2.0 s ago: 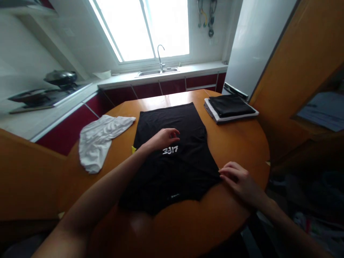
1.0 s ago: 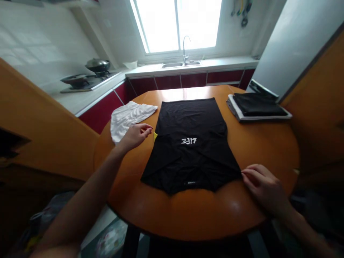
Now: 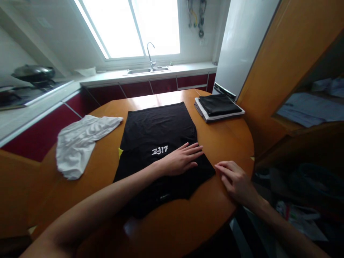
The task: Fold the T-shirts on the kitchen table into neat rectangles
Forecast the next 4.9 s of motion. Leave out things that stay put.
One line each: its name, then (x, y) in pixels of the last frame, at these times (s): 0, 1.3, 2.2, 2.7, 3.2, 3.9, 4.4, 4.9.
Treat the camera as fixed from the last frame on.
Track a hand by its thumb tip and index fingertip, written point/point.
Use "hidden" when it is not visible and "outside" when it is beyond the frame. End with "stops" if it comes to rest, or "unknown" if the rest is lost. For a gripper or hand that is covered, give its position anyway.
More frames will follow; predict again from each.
left hand: (197, 168)/(207, 155) (188, 137)/(187, 137) (184, 138)/(185, 134) (194, 149)/(193, 137) (195, 158)/(195, 144) (122, 163)/(125, 154) (141, 163)/(139, 149) (143, 166)/(140, 151)
right hand: (222, 175)/(212, 166) (198, 129)/(193, 133) (189, 132)/(193, 134) (193, 134)/(187, 128) (194, 137)/(189, 129) (194, 151)/(188, 139) (179, 160)/(180, 144) (178, 162)/(179, 145)

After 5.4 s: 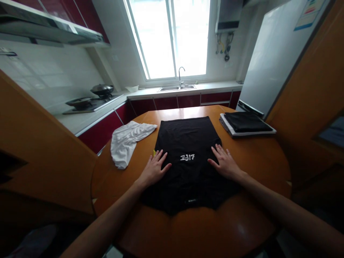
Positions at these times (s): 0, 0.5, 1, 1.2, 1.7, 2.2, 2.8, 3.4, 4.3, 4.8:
black T-shirt with white and yellow print: (188, 156) (188, 155) (188, 157) (188, 156) (189, 157) (189, 156) (189, 156) (188, 145) (187, 140) (187, 140)
left hand: (170, 164)/(167, 153) (169, 163)/(165, 152) (167, 159)/(165, 151) (167, 160)/(164, 152) (135, 157)/(137, 151) (143, 206)/(152, 203) (146, 191)/(150, 192) (157, 151)/(158, 154) (159, 137)/(160, 138) (162, 135)/(162, 135)
right hand: (208, 159)/(212, 147) (211, 155)/(216, 146) (213, 155)/(216, 146) (213, 155)/(216, 146) (233, 152)/(229, 143) (239, 197)/(230, 191) (238, 183)/(232, 185) (219, 149)/(218, 151) (208, 130)/(208, 131) (209, 131)/(209, 131)

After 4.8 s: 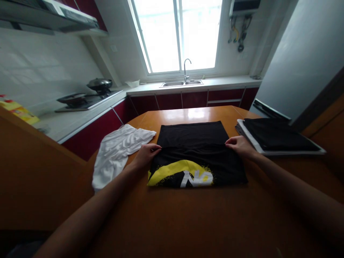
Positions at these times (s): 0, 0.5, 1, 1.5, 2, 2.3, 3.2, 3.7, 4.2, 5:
black T-shirt with white and yellow print: (195, 154) (195, 155) (194, 154) (195, 173) (195, 197) (196, 200) (196, 192) (195, 192) (196, 196) (188, 194)
left hand: (162, 149)/(162, 148) (152, 177)/(153, 177) (152, 186)/(150, 184) (139, 231)/(139, 231) outside outside/(152, 227) (140, 208)/(141, 208) (143, 209)/(147, 198) outside/(181, 216) (188, 257)/(188, 220)
right hand: (225, 145)/(224, 145) (239, 168)/(240, 170) (243, 178)/(245, 179) (263, 207)/(267, 209) (284, 248)/(284, 245) (254, 238)/(241, 212) (241, 180)/(241, 180) (241, 181)/(239, 177) (230, 225)/(223, 197) (238, 218)/(229, 194)

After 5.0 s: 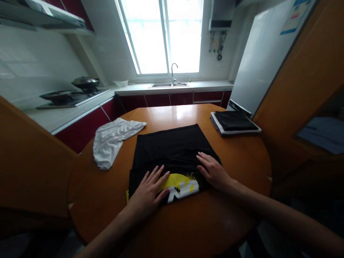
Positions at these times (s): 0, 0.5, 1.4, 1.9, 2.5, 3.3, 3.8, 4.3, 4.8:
left hand: (168, 188)/(170, 172) (141, 163)/(138, 165) (142, 163)/(141, 162) (159, 175)/(158, 162) (170, 189)/(169, 169) (142, 164)/(142, 165) (140, 162)/(139, 165) (162, 180)/(163, 166) (155, 180)/(158, 168)
right hand: (200, 165)/(197, 155) (207, 149)/(208, 150) (210, 147)/(210, 148) (195, 159)/(194, 150) (185, 178)/(180, 163) (202, 150)/(203, 151) (203, 146)/(203, 147) (196, 164)/(192, 155) (204, 163)/(200, 159)

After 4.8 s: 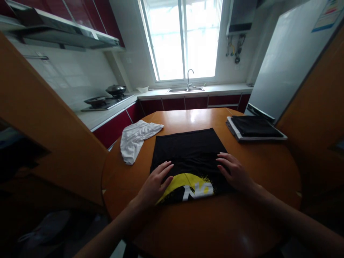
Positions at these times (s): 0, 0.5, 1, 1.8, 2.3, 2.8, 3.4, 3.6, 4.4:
black T-shirt with white and yellow print: (189, 162) (190, 163) (190, 163) (190, 179) (192, 163) stops
left hand: (172, 177)/(175, 167) (150, 208)/(157, 204) (149, 201)/(159, 200) (129, 201)/(134, 202) (155, 148)/(154, 148) (161, 147)/(160, 148) (184, 159)/(184, 149) (190, 168)/(189, 157) (179, 154)/(177, 147)
right hand: (219, 167)/(215, 162) (240, 188)/(233, 184) (242, 183)/(233, 184) (253, 185)/(249, 182) (219, 141)/(218, 141) (216, 141)/(214, 141) (197, 157)/(195, 147) (191, 168)/(191, 156) (205, 150)/(209, 143)

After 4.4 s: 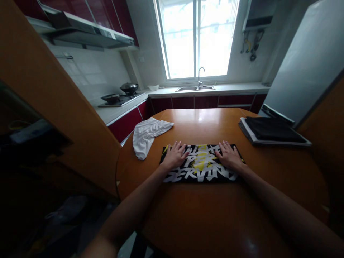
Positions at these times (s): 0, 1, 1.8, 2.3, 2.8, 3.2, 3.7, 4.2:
left hand: (189, 153)/(187, 146) (171, 142)/(171, 137) (202, 161)/(200, 151) (207, 165)/(204, 153) unknown
right hand: (216, 151)/(220, 143) (216, 149)/(216, 142) (207, 154)/(206, 145) (233, 145)/(235, 142) (236, 150)/(241, 152) (237, 151)/(239, 152) (239, 145)/(242, 148) (208, 154)/(208, 145)

